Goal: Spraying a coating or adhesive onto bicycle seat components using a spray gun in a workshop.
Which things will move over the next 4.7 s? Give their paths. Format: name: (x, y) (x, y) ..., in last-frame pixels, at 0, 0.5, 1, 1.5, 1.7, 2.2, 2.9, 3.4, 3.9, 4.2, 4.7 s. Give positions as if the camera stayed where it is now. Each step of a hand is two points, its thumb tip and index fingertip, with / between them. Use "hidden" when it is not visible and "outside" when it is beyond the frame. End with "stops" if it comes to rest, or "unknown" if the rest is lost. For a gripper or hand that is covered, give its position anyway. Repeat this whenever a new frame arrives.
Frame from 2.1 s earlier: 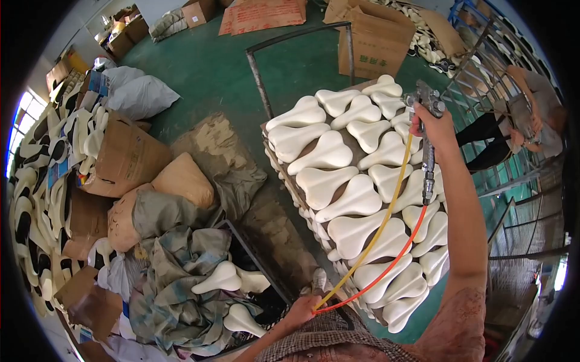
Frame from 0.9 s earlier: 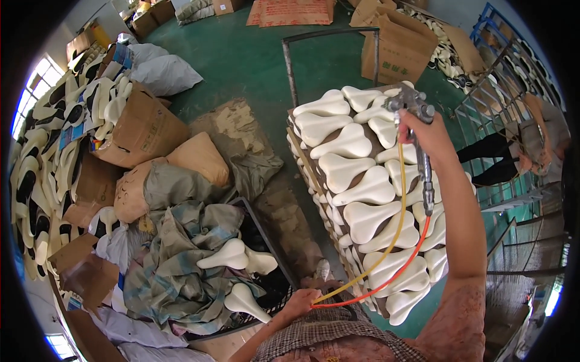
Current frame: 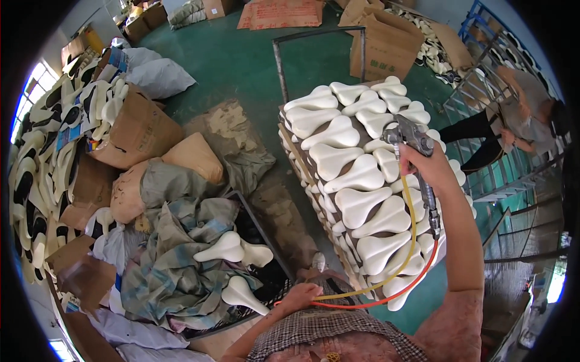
metal spray gun: (411, 136) (416, 155) (432, 195) (435, 228) (450, 231) (457, 262) (459, 291) (450, 311) (464, 315) (446, 330) (456, 336)
yellow and orange hoses: (399, 282) (394, 303) (398, 316) (399, 334) (405, 336) (417, 347) outside outside outside outside outside
left hand: (320, 288)/(319, 293) (325, 296)/(322, 296) (323, 299)/(319, 300) (327, 306)/(322, 306) (332, 309)/(327, 308) (350, 325)/(344, 325) (338, 345)/(334, 343) (331, 352)/(327, 350) (331, 355)/(327, 354) stops
right hand: (402, 142)/(405, 149) (405, 165)/(408, 168) (421, 206)/(422, 208) (423, 243)/(422, 237) (440, 242)/(440, 240) (448, 272)/(447, 265) (450, 301)/(449, 299) (436, 321)/(435, 318) (454, 321)/(455, 316) (434, 338)/(436, 330) (446, 340)/(450, 333)

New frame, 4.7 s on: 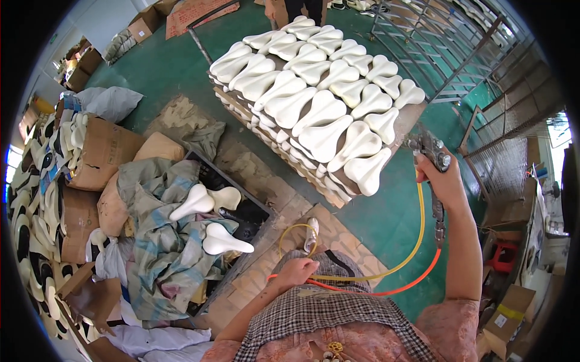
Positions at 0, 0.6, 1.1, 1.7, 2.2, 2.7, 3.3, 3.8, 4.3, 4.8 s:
metal spray gun: (430, 150) (416, 181) (461, 153) (497, 168) (486, 112) (471, 112) (482, 147) (480, 149) (469, 150) (448, 153)
yellow and orange hoses: (404, 275) (413, 291) (452, 261) (465, 176) (467, 137) (452, 142) (467, 160) (469, 158) (470, 171) (470, 190)
board of white bicycle seats: (315, 91) (315, 91) (315, 91) (327, 98) (339, 82) (345, 63) (403, 29) (416, 18) (442, 16) (442, 16)
left hand: (317, 263)/(313, 266) (334, 265)/(329, 272) (382, 252)/(373, 259) (363, 171)/(366, 170) (364, 172)/(365, 170) (366, 164)/(363, 163) (424, 85)/(423, 80) (445, 67)/(443, 65) (534, 100)/(530, 105) unknown
right hand: (419, 158)/(419, 152) (408, 190)/(405, 176) (457, 162)/(452, 152) (499, 169)/(493, 170) (486, 111)/(483, 111) (471, 110)/(468, 112) (482, 144)/(480, 144) (480, 144)/(478, 145) (458, 117)/(456, 117) (451, 160)/(448, 162)

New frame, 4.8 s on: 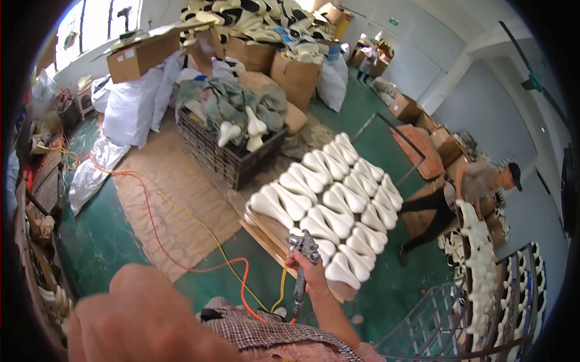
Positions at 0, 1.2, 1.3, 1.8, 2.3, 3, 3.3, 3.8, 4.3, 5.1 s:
metal spray gun: (304, 248) (284, 108) (274, 123) (270, 153) (373, 97) (390, 126) (388, 136) (381, 127) (385, 133) (368, 119)
yellow and orange hoses: (263, 310) (179, 130) (185, 154) (227, 141) (296, 122) (331, 118) (336, 113) (334, 112) (329, 112) (315, 105)
right hand: (296, 253)/(294, 254) (281, 111)/(277, 111) (267, 122)/(263, 124) (266, 146)/(263, 151) (373, 96)/(371, 99) (387, 124)/(385, 128) (383, 133)/(386, 138) (377, 126)/(377, 129) (381, 130)/(381, 135) (362, 116)/(362, 121)

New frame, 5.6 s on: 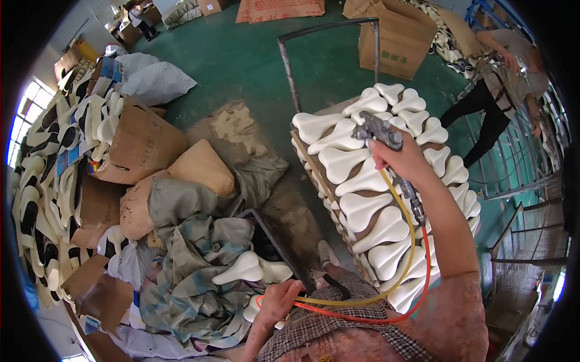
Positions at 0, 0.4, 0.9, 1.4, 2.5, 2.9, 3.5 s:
metal spray gun: (379, 133) (375, 123) (454, 160) (467, 177) (483, 222) (471, 222) (442, 283)
yellow and orange hoses: (388, 306) (386, 305) (404, 321) (400, 331) (422, 351) (428, 339) outside
left hand: (298, 283)/(300, 289) (299, 282)/(301, 288) (307, 289)/(309, 295) (306, 306)/(307, 311) (336, 326)/(333, 329) (355, 324)/(347, 324) (324, 358)/(322, 356)
right hand: (374, 145)/(372, 140) (368, 136)/(367, 131) (443, 168)/(442, 166) (457, 181)/(457, 182) (476, 227)/(474, 228) (470, 224)/(467, 230) (432, 292)/(433, 289)

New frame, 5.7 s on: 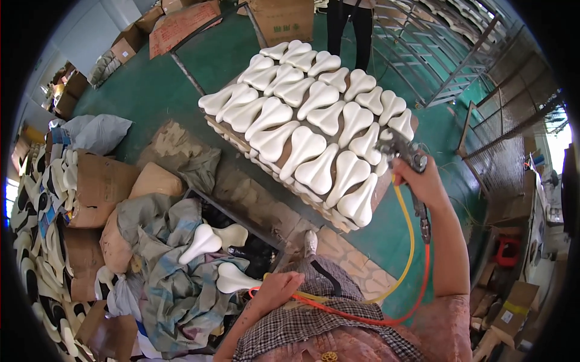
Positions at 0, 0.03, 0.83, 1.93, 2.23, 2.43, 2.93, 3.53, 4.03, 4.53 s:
metal spray gun: (403, 151) (407, 148) (419, 158) (419, 220) (460, 204) (465, 198) (459, 221) (450, 246) (489, 204) (470, 247)
yellow and orange hoses: (393, 306) (393, 307) (426, 295) (428, 329) (431, 331) (433, 327) (435, 333) (430, 347) (445, 322) (447, 339)
left hand: (300, 277)/(300, 282) (299, 278)/(300, 282) (331, 278)/(325, 285) (347, 313)/(342, 315) (346, 320)/(344, 320) (355, 317)/(349, 319) (358, 320)/(351, 322) (359, 332)/(353, 330) (379, 319)/(372, 318) (381, 327)/(374, 328)
right hand: (399, 158)/(402, 160) (398, 158)/(401, 159) (414, 167)/(416, 168) (416, 233)/(412, 220) (449, 212)/(448, 207) (459, 204)/(457, 203) (452, 229)/(450, 222) (442, 252)/(440, 242) (482, 207)/(481, 211) (463, 255)/(462, 246)

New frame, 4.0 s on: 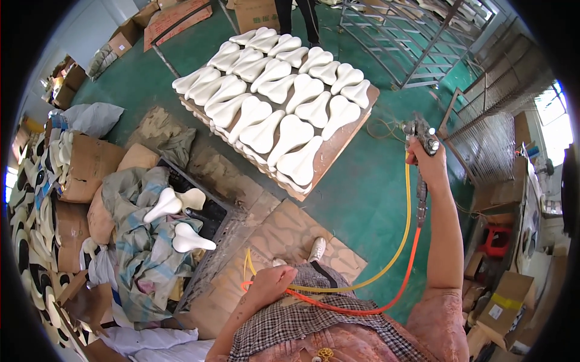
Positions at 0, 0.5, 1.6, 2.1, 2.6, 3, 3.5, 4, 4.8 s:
metal spray gun: (422, 135) (401, 188) (468, 180) (447, 118) (430, 88) (429, 83) (450, 93) (461, 118) (445, 75)
yellow and orange hoses: (377, 290) (386, 317) (453, 247) (422, 147) (415, 118) (424, 112) (447, 111) (452, 126) (448, 93)
board of white bicycle seats: (277, 96) (277, 96) (277, 96) (279, 100) (287, 90) (302, 73) (343, 43) (383, 11) outside
left hand: (293, 274)/(291, 274) (297, 285)/(295, 288) (340, 183)/(344, 188) (307, 174)/(314, 170) (311, 174)/(317, 168) (317, 151)/(321, 143) (354, 110)/(358, 106) (392, 54)/(393, 52) (436, 91)/(436, 97)
right hand: (412, 138)/(414, 145) (391, 196)/(392, 188) (471, 183)/(462, 182) (449, 117)/(443, 120) (432, 88)/(427, 91) (430, 82)/(426, 84) (449, 91)/(446, 93) (460, 115)/(457, 116) (447, 75)/(442, 77)

